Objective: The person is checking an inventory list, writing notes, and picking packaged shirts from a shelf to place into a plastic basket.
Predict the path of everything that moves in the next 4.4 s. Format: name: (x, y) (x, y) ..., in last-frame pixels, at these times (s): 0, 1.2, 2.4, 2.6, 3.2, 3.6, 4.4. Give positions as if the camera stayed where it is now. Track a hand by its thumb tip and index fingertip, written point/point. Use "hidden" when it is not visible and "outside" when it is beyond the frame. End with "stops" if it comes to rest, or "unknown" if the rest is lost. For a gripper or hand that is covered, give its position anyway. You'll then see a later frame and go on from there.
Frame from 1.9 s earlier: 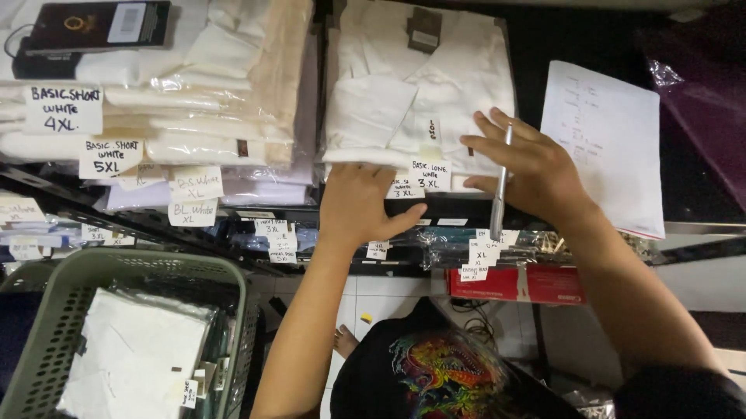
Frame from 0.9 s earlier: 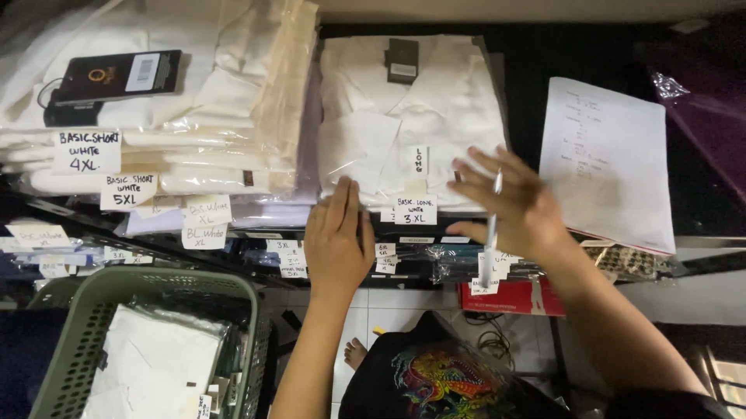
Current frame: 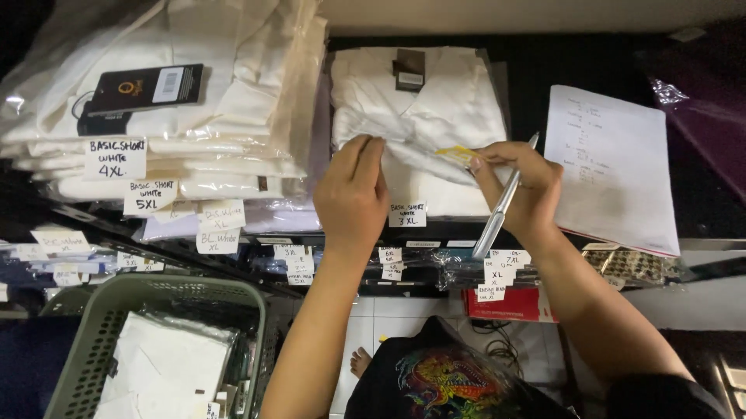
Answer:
silver pen: (504, 200) outside (522, 212) (497, 213) (611, 231) (633, 234) (634, 230)
bagged white long-sleeve shirt, 3XL: (415, 111) (690, 74) (462, 159) (461, 172) (487, 199) stops
bagged white short-sleeve shirt, 3XL: (431, 198) (420, 116) (450, 44) (440, 84) (430, 115) stops
left hand: (373, 154)/(380, 142) (421, 160)/(429, 150) (425, 47)/(425, 20) (439, 87)/(441, 70) (446, 175)/(454, 123) (427, 180)/(441, 133) (411, 190)/(404, 191)
right hand: (471, 159)/(480, 153) (716, 59)/(737, 15) (493, 204)/(507, 166) (474, 203)/(485, 174) (587, 200)/(612, 191) (611, 211)/(634, 178) (611, 204)/(634, 174)

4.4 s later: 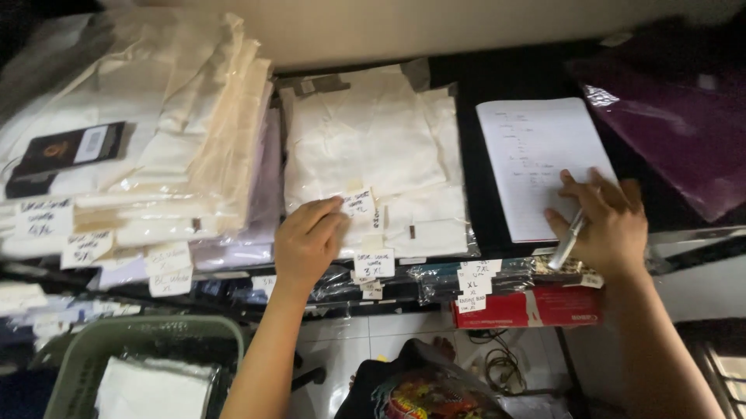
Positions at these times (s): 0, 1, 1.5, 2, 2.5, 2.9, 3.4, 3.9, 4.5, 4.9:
silver pen: (572, 233) (673, 181) (610, 181) (596, 187) (597, 189) (602, 189) (599, 193) (603, 193) (603, 189) (613, 190)
lined notebook with handwritten list: (545, 169) (569, 166) (565, 166) (555, 167) stops
bagged white short-sleeve shirt, 3XL: (364, 140) (378, 129) stops
left hand: (349, 215)/(342, 216) (543, 277)/(548, 221) (540, 218)/(547, 219) (534, 226)/(541, 219) (531, 230)/(540, 218) (530, 229)/(538, 219) (530, 225)/(538, 218) stops
right hand: (549, 210)/(565, 179) (657, 159)/(587, 179) (551, 202)/(556, 197) (542, 197)/(562, 205) (544, 196)/(566, 207) (546, 193)/(569, 206) stops

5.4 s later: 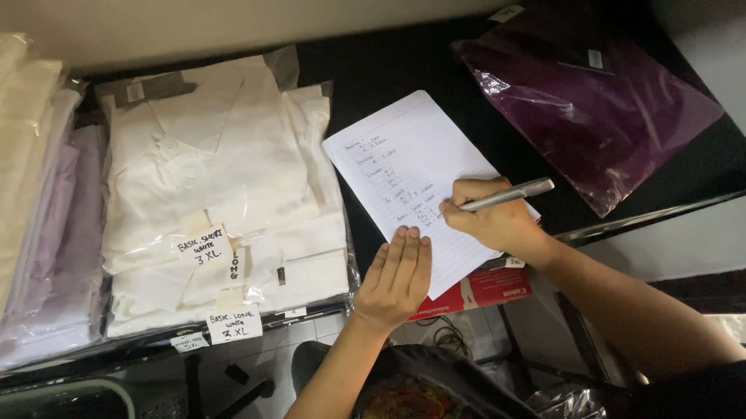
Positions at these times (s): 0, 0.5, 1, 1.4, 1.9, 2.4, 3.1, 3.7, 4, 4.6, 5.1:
silver pen: (501, 197) (506, 200) (503, 200) (503, 198) (505, 197) (505, 197) (510, 194) (507, 195) (510, 194) (537, 185) (569, 195)
left hand: (422, 247)/(427, 241) (420, 248)/(427, 241) (420, 248)/(426, 240) (419, 247)/(426, 241) (422, 245)/(426, 241) (421, 246)/(426, 240) (422, 251)/(427, 241) (421, 248)/(427, 241) (422, 247)/(426, 239) (424, 247)/(428, 243) (458, 294)/(434, 268)
right hand: (442, 205)/(466, 219) (446, 205)/(469, 218) (447, 204)/(473, 218) (447, 201)/(471, 216) (447, 202)/(471, 217) (448, 202)/(471, 216) (452, 198)/(477, 212) (452, 200)/(477, 215) (452, 200)/(474, 215) (476, 181)/(481, 197) (557, 150)/(507, 149)

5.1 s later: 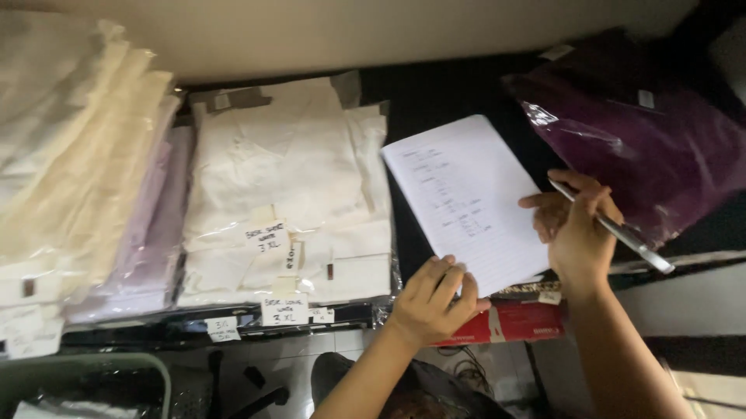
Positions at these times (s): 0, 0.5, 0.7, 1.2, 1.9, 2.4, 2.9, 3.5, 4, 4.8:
silver pen: (611, 226) (571, 211) (557, 210) (551, 210) (541, 275) (581, 255) (548, 236) (537, 235) (534, 236) (539, 233)
lined notebook with handwritten list: (469, 205) (480, 202) (482, 200) (478, 200) (447, 207) (465, 203) (473, 202) stops
left hand: (493, 308)/(471, 282) (398, 362)/(400, 362) (356, 381)/(360, 401) (317, 359)/(297, 387) (290, 390)/outside (307, 378)/(287, 402) (483, 335)/(473, 272) (469, 290)/(467, 250) stops
right hand: (602, 181)/(550, 177) (554, 180)/(531, 213) (543, 193)/(528, 218) (532, 187)/(520, 217) (514, 229)/(500, 213) (522, 230)/(514, 233) (487, 230)/(494, 242) (481, 228)/(504, 245) (479, 229)/(502, 245) (484, 225)/(505, 243)

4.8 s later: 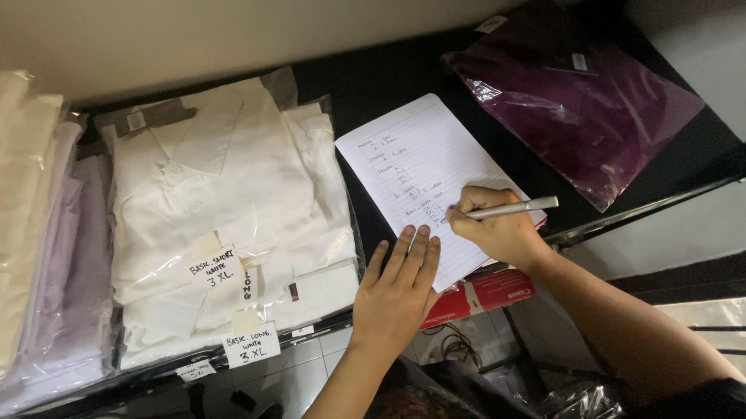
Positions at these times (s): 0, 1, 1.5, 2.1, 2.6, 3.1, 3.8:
silver pen: (504, 211) (501, 211) (502, 212) (496, 210) (497, 212) (519, 208) (506, 209)
right hand: (449, 212)/(472, 226) (447, 212)/(474, 227) (450, 215)/(480, 227) (442, 216)/(469, 229) (444, 217)/(471, 230) (464, 204)/(489, 225) (454, 209)/(485, 225)

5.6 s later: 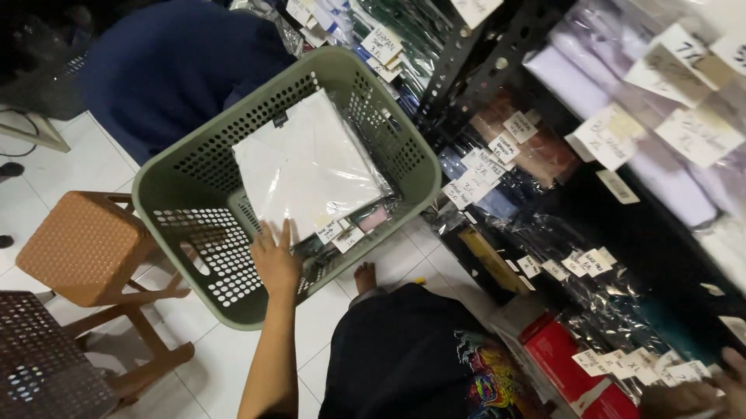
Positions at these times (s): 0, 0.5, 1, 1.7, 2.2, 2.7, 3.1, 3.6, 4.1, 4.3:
silver pen: hidden (630, 372) (580, 368) (571, 379) (574, 379) (557, 367) (545, 362) (531, 352) (535, 360) (548, 376)
bagged white shirts with small black tag: (305, 166) (304, 151) (305, 158) (300, 144) (298, 133) (292, 121) (287, 122) (292, 129) (305, 158) (308, 159)
left hand: (302, 252)/(285, 220) (259, 183)/(261, 183) (291, 227)/(292, 217) (266, 183)/(276, 162) (249, 170)/(259, 148) (226, 149)/(241, 131) (224, 147)/(237, 129) (234, 159)/(241, 141) (307, 225)/(306, 205) (317, 231)/(309, 207)
right hand: (716, 375)/(724, 364) (637, 307)/(619, 334) (576, 320)/(571, 331) (568, 329)/(570, 333) (566, 328)/(574, 333) (546, 319)/(554, 318) (533, 323)/(532, 323) (513, 321)/(521, 310) (519, 323)/(526, 318) (534, 339)/(542, 331)

